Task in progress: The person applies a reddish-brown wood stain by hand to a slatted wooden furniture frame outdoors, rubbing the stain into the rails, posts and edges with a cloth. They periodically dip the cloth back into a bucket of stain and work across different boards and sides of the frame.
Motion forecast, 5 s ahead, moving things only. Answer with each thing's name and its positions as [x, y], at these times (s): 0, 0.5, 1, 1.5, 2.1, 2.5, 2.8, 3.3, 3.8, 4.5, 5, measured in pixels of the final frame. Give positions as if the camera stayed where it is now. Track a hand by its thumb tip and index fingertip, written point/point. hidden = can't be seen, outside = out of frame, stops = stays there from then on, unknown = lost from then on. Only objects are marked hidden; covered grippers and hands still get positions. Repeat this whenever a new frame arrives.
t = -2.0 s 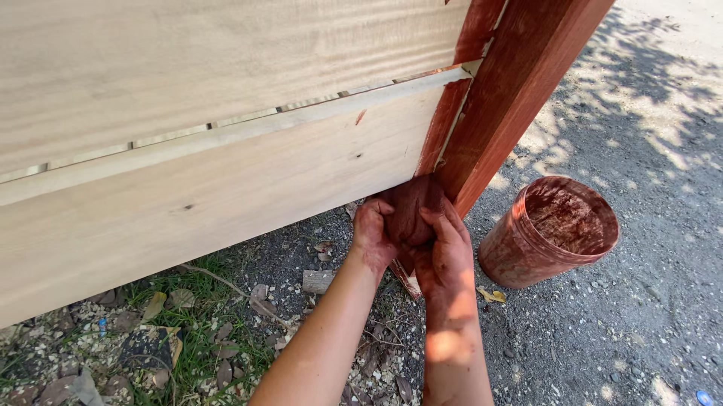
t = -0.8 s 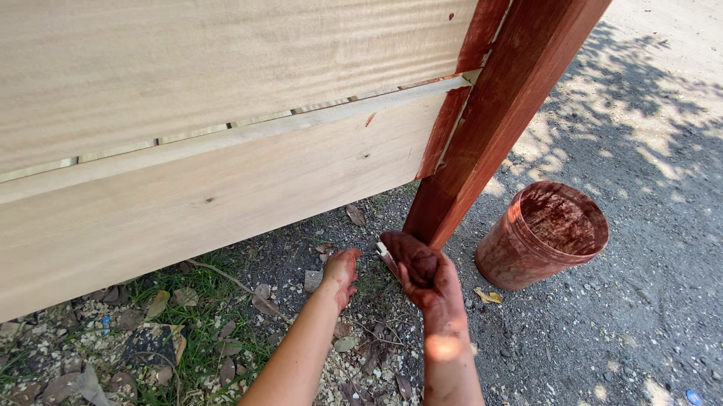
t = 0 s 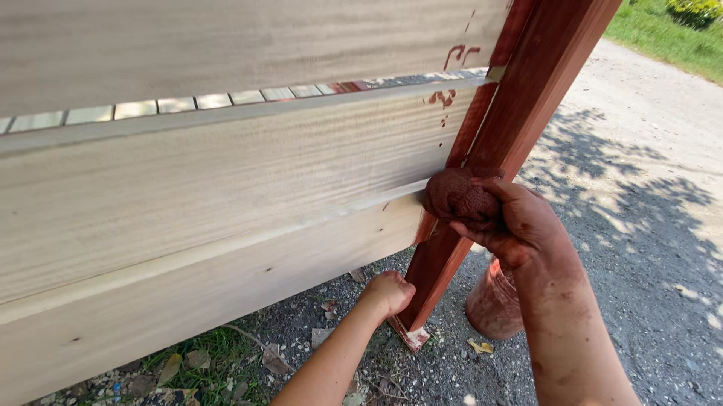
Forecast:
stain-soaked reddish-brown cloth: [460, 196] [483, 245] [444, 240] [484, 231] [364, 239] [343, 231] [298, 245] [218, 302] [386, 252] [376, 266] [254, 321]
left hand: [407, 288]/[401, 289] [415, 276]/[419, 274] [401, 294]/[406, 291] [395, 303]/[397, 304] [345, 328]/[346, 329] [276, 357]/[277, 353] [188, 351]/[181, 346] [164, 357]/[138, 295] [219, 326]/[212, 261] [150, 328]/[191, 273] [195, 330]/[200, 267]
right hand: [483, 180]/[473, 179] [487, 260]/[494, 236] [432, 253]/[448, 245] [462, 242]/[478, 231] [360, 259]/[379, 235] [325, 238]/[341, 225] [307, 259]/[312, 241] [222, 326]/[219, 307] [378, 258]/[399, 242] [374, 260]/[400, 244] [266, 324]/[266, 300]

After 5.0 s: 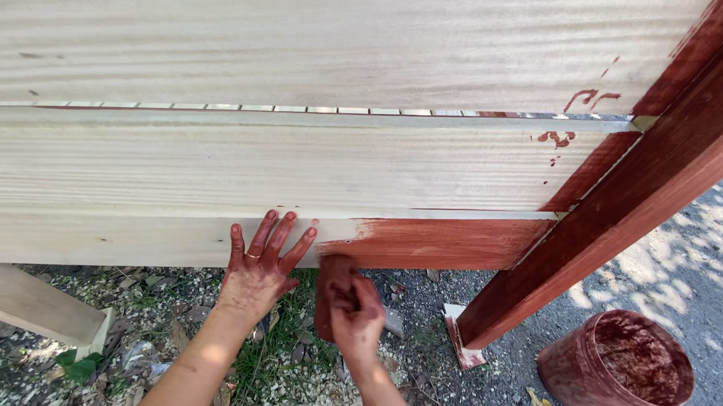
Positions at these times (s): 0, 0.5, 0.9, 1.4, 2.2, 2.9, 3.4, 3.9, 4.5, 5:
stain-soaked reddish-brown cloth: [336, 291] [464, 247] [230, 236] [276, 230] [190, 220] [448, 228] [203, 247] [454, 257] [154, 238] [276, 246]
left hand: [292, 278]/[309, 231] [206, 279]/[228, 246] [129, 278]/[102, 241] [144, 268]/[109, 231] [153, 266]/[119, 225] [178, 254]/[151, 209] [149, 273]/[115, 228] [148, 263]/[121, 216] [39, 294]/outside [101, 261]/[51, 220]
right hand: [344, 297]/[350, 277] [445, 240]/[467, 237] [212, 256]/[217, 240] [293, 258]/[273, 245] [166, 252]/[163, 233] [441, 243]/[439, 230] [175, 280]/[165, 264] [459, 277]/[442, 265] [128, 263]/[124, 251] [288, 270]/[271, 259]

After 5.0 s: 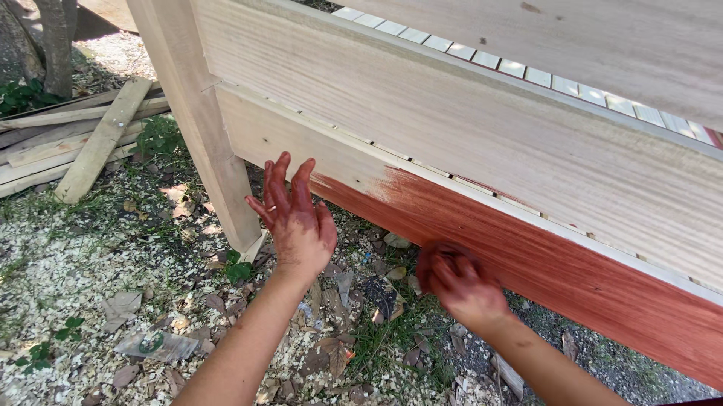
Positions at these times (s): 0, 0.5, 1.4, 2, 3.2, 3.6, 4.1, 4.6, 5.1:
stain-soaked reddish-brown cloth: [444, 261] [714, 367] [297, 139] [619, 319] [512, 295] outside outside [463, 255] outside
left hand: [319, 211]/[309, 162] [335, 212]/[326, 165] [252, 211]/[230, 170] [300, 205]/[283, 162] [369, 240]/[369, 196] [419, 253]/[420, 216] [381, 247]/[380, 216] [367, 229]/[358, 197] [400, 245]/[391, 208]
right hand: [446, 288]/[435, 271] [692, 376]/[693, 359] [264, 160]/[266, 149] [607, 340]/[594, 317] [518, 323]/[503, 308] outside outside [439, 273]/[487, 238] outside

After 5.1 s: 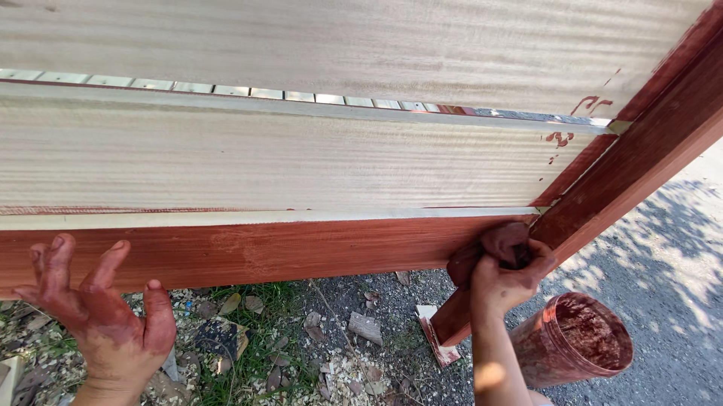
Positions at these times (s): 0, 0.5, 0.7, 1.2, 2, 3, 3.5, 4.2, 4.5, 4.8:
stain-soaked reddish-brown cloth: [490, 249] [480, 260] [432, 264] [94, 331] [19, 286] outside outside outside outside outside
left hand: [151, 281]/[114, 249] [107, 301]/[72, 266] [59, 302]/[21, 272] [46, 332]/[10, 303] outside outside outside [0, 237]/outside outside outside
right hand: [501, 253]/[531, 244] [482, 268]/[505, 253] [433, 266]/[450, 255] [100, 323]/[98, 289] [194, 232]/[194, 208] [186, 234]/[195, 200] [164, 229]/[175, 202] [124, 221]/[124, 183] [138, 219]/[138, 181] [130, 222]/[130, 183]

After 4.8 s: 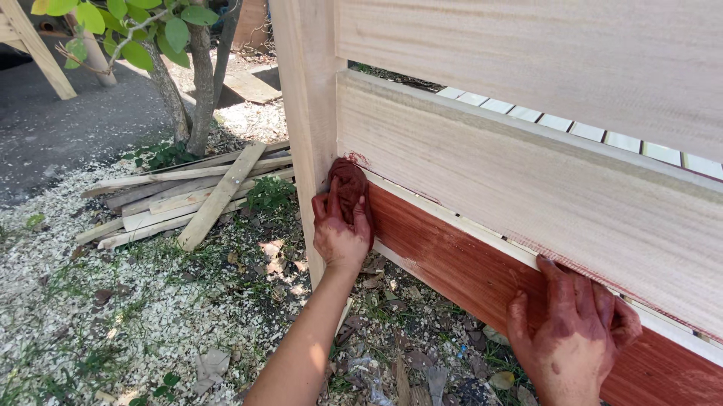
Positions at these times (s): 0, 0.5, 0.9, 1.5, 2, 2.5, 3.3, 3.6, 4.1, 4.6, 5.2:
stain-soaked reddish-brown cloth: [349, 192] [350, 254] [355, 194] [350, 221] [351, 254] [396, 268] [372, 254] [444, 297] [420, 279] [349, 239] [346, 182]
left hand: [360, 200]/[335, 178] [355, 249]/[334, 238] [356, 196]/[339, 162] [354, 250]/[347, 213] [347, 250]/[337, 227] [410, 278]/[395, 255] [379, 265]/[369, 241] [443, 323]/[449, 287] [412, 296]/[427, 274] [354, 256]/[344, 227] [353, 207]/[342, 167]
right hand: [521, 296]/[547, 263] [526, 296]/[550, 267] [534, 304]/[558, 274] [534, 299]/[551, 275] [536, 296]/[554, 276] [526, 301]/[552, 279] [533, 317]/[550, 282] [547, 326]/[548, 278] [541, 323]/[550, 280] [543, 323]/[552, 289] [511, 317]/[535, 266]

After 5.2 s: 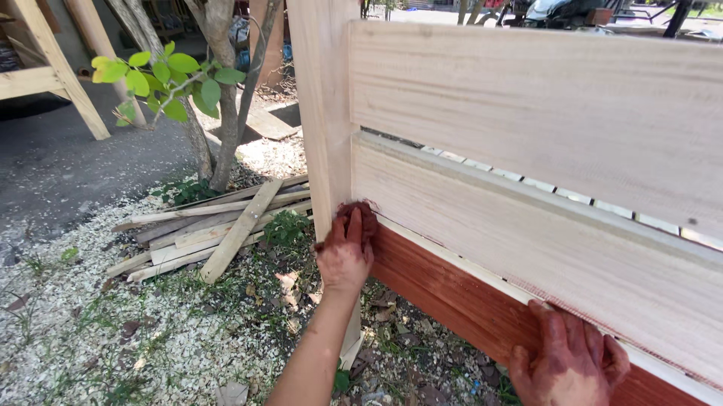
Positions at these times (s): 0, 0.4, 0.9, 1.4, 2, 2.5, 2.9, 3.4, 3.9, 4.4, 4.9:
stain-soaked reddish-brown cloth: [358, 221] [355, 239] [372, 243] [494, 311] outside [588, 404] [410, 287] [355, 265] [353, 257] [432, 318] outside
left hand: [365, 244]/[355, 207] [359, 255]/[353, 227] [378, 239]/[360, 222] [512, 320]/[487, 291] outside outside [398, 331]/[421, 329] [357, 294]/[381, 281] [365, 269]/[349, 242] [453, 335]/[428, 302] outside
right hand: [520, 353]/[540, 303] [514, 355]/[527, 302] [500, 361]/[518, 298] outside/[714, 397] outside outside outside outside outside outside unknown

